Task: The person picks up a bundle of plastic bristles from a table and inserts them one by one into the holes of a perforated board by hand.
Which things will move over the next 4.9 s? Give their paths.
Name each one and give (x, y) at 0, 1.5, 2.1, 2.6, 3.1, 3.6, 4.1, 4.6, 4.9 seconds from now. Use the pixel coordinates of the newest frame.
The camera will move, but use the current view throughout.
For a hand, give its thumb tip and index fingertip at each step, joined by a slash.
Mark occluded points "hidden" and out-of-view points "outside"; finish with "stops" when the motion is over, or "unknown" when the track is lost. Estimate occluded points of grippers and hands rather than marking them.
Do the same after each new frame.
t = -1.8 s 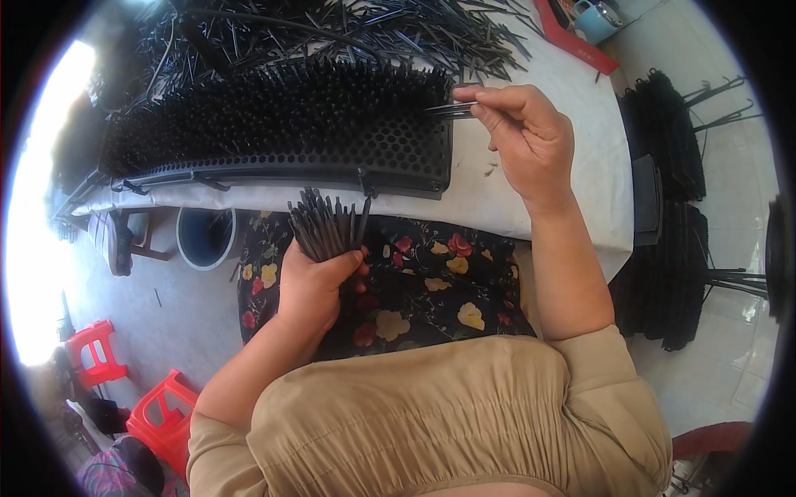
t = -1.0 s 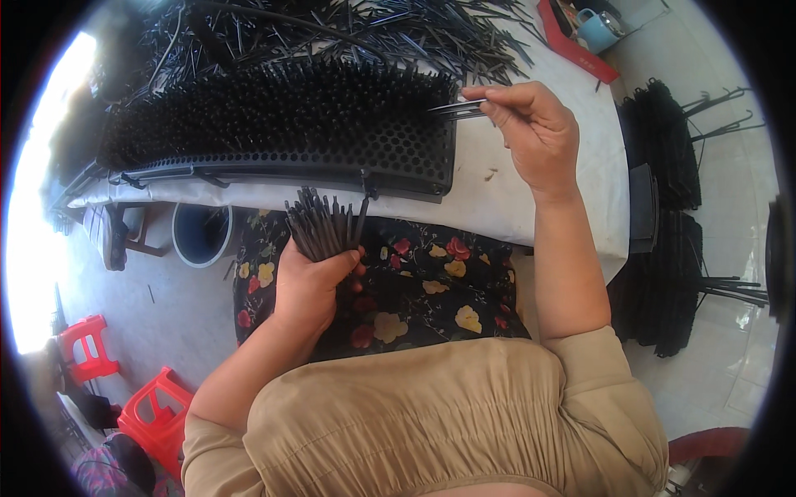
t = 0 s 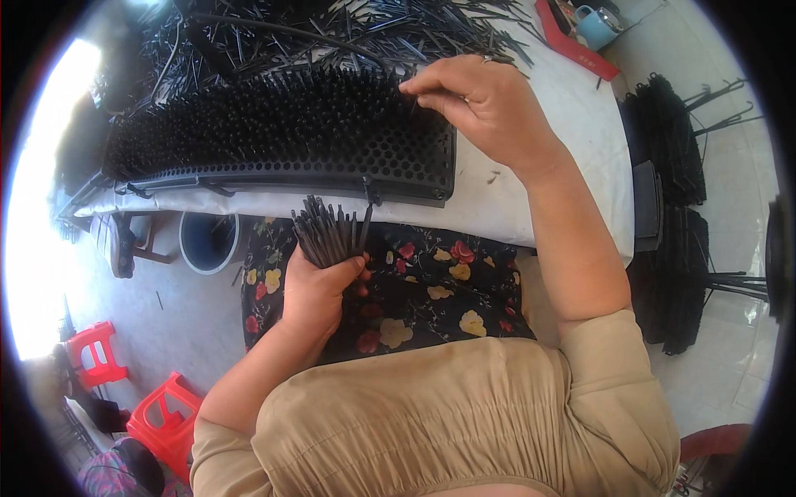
bundle of black plastic bristles: (332, 239) (349, 236) (353, 220) (350, 215) (347, 223) (333, 234) (324, 242) stops
few black plastic bristles: hidden (397, 225) (469, 110) (429, 104) hidden hidden hidden hidden hidden
few black plastic bristles: hidden hidden hidden hidden hidden hidden (408, 180) (454, 112) (451, 109)
left hand: (360, 260)/(352, 243) (382, 258)/(379, 239) (384, 238)/(386, 230) (380, 237)/(382, 226) (376, 241)/(377, 235) (366, 249)/(366, 238) (364, 263)/(366, 250) (355, 263)/(354, 251) (357, 264)/(356, 253)
right hand: (426, 98)/(419, 88) (411, 213)/(409, 175) (451, 127)/(457, 114) (422, 116)/(444, 78) (408, 111)/(407, 101) (417, 119)/(420, 111) (435, 156)/(443, 128) (474, 105)/(489, 87) (464, 104)/(481, 88)

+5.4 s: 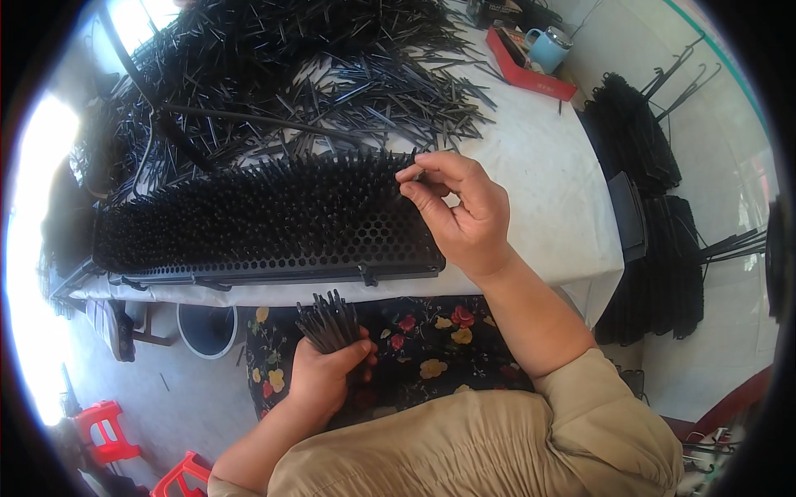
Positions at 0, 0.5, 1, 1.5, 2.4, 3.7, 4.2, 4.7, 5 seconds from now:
bundle of black plastic bristles: (330, 327) (333, 326) (332, 327) (335, 328) (332, 333) (341, 341) (337, 314) stops
few black plastic bristles: hidden hidden hidden hidden hidden (381, 337) (464, 197) (428, 198) hidden
right hand: (407, 186)/(420, 160) (391, 199)/(388, 185) (380, 191)/(369, 189) (395, 215)/(380, 194) (378, 313)/(372, 287) (387, 330)/(380, 314) (487, 197)/(494, 184) (440, 199)/(438, 188) (426, 234)/(430, 219)

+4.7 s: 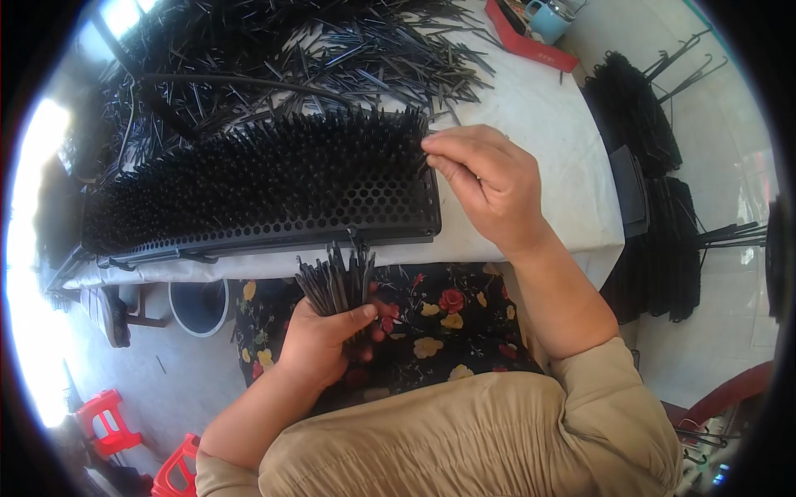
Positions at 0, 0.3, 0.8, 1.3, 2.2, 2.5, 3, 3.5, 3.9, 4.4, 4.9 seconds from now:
bundle of black plastic bristles: (337, 286) (331, 287) (324, 285) (322, 282) (321, 281) (318, 288) (312, 284) (318, 282) (317, 282) (328, 295) (319, 285)
few black plastic bristles: hidden hidden (373, 263) (403, 199) hidden hidden hidden hidden hidden hidden hidden
few black plastic bristles: hidden hidden hidden hidden hidden hidden (409, 191) (415, 162) hidden hidden hidden
few black plastic bristles: hidden hidden hidden hidden hidden hidden hidden hidden hidden (373, 275) (460, 164)
left hand: (374, 311)/(375, 290) (370, 302)/(367, 291) (367, 302)/(370, 286) (361, 306)/(364, 299) (349, 295)/(354, 289) (352, 297)/(359, 281) (348, 294)/(350, 287) (355, 295)/(356, 291) (351, 293)/(353, 283) (366, 303)/(369, 289) (359, 298)/(363, 296)
right hand: (437, 158)/(436, 145) (422, 194)/(427, 177) (384, 254)/(378, 232) (431, 162)/(428, 139) (380, 173)/(371, 151) (369, 279)/(357, 210) (431, 178)/(435, 151) (431, 160)/(429, 143) (399, 160)/(391, 148) (370, 284)/(358, 250) (479, 158)/(482, 143)

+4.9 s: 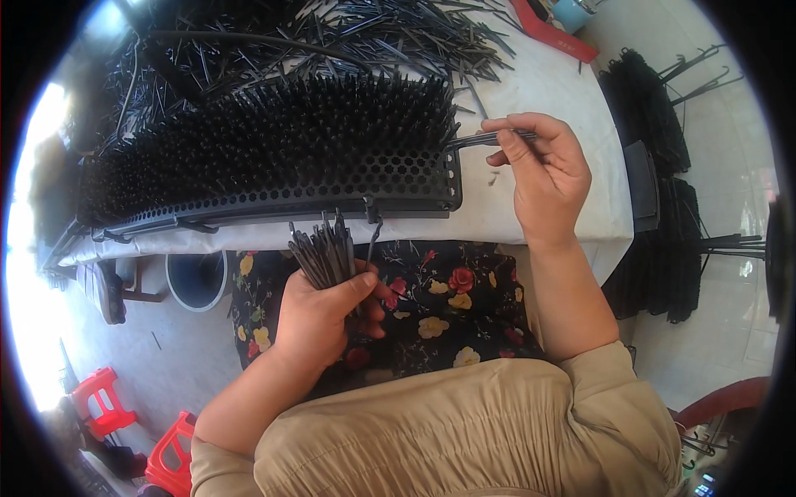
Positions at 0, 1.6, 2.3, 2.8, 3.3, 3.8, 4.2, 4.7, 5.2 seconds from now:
bundle of black plastic bristles: (327, 258) (317, 257) (324, 263) (330, 268) (332, 268) (335, 277) (337, 269) (331, 272) (335, 267)
few black plastic bristles: hidden hidden hidden (399, 202) (425, 112) hidden hidden hidden hidden
few black plastic bristles: hidden hidden hidden hidden hidden (379, 225) (447, 126) hidden hidden
few black plastic bristles: hidden hidden hidden hidden hidden hidden hidden (406, 215) (473, 129)
left hand: (370, 273)/(373, 271) (358, 276)/(359, 257) (365, 278)/(363, 258) (370, 285)/(373, 268) (368, 288)/(371, 272) (381, 293)/(381, 272) (373, 282)/(378, 262) (373, 287)/(371, 271) (374, 289)/(377, 267)
right hand: (505, 135)/(509, 120) (382, 130)/(393, 123) (423, 117)/(443, 95) (404, 190)/(420, 147) (425, 125)/(438, 98) (394, 223)/(396, 165) (452, 123)/(470, 97) (419, 197)/(429, 156) (472, 122)/(495, 94)

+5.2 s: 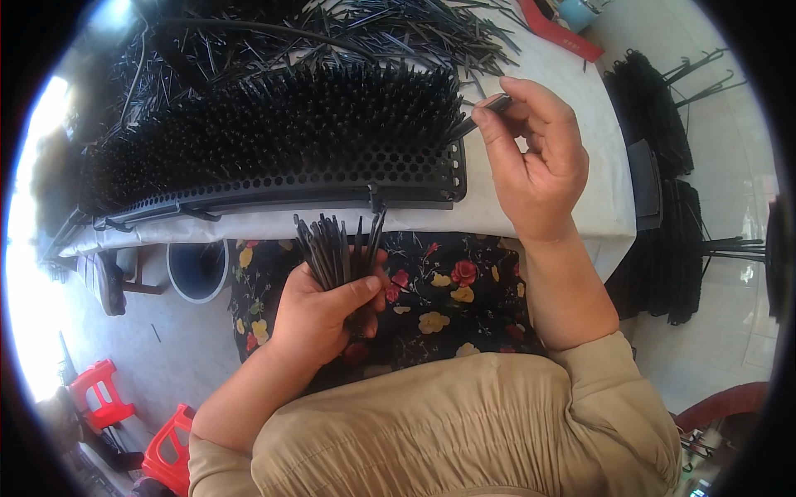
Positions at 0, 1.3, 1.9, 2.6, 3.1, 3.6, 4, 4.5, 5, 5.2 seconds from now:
few black plastic bristles: hidden hidden hidden hidden hidden hidden hidden (397, 245) (463, 138) hidden
left hand: (376, 279)/(379, 257) (378, 278)/(382, 268) (379, 273)/(383, 268) (388, 283)/(385, 269) (387, 283)/(381, 272) (380, 274)/(379, 271) (382, 270)/(389, 269) (381, 270)/(387, 266) (383, 270)/(385, 266) (376, 262)/(382, 258)
right hand: (476, 113)/(500, 85) (472, 119)/(477, 87) (438, 122)/(436, 93) (451, 113)/(445, 93) (447, 133)/(446, 115) (437, 127)/(432, 106) (436, 136)/(429, 109) (403, 235)/(405, 215) (474, 128)/(490, 112) (459, 150)/(466, 136)

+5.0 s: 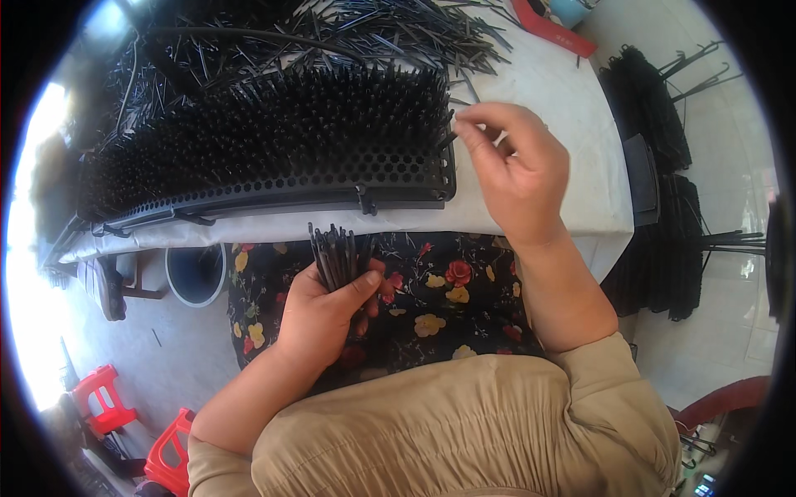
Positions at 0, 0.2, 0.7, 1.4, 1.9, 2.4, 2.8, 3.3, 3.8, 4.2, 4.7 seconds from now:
bundle of black plastic bristles: (340, 260) (337, 255) (330, 256) (324, 253) (321, 253) (327, 252) (323, 250) (315, 255) (321, 254) stops
few black plastic bristles: hidden hidden (414, 136) (379, 120) hidden hidden hidden hidden hidden hidden hidden
few black plastic bristles: hidden hidden hidden hidden hidden hidden hidden (384, 207) (438, 132) (434, 131) (406, 130)
left hand: (374, 271)/(377, 267) (367, 263)/(373, 260) (362, 271)/(357, 260) (353, 265)/(356, 247) (350, 263)/(353, 259) (351, 262)/(356, 257) (352, 261)/(353, 252) (355, 266)/(359, 255) stops
right hand: (461, 127)/(477, 110) (446, 149)/(452, 135) (427, 131)/(436, 107) (373, 130)/(372, 113) (386, 179)/(386, 164) (383, 137)/(386, 127) (398, 131)/(397, 124) (403, 184)/(407, 152) (460, 130)/(475, 107) (455, 127)/(473, 105) (416, 127)/(418, 106)

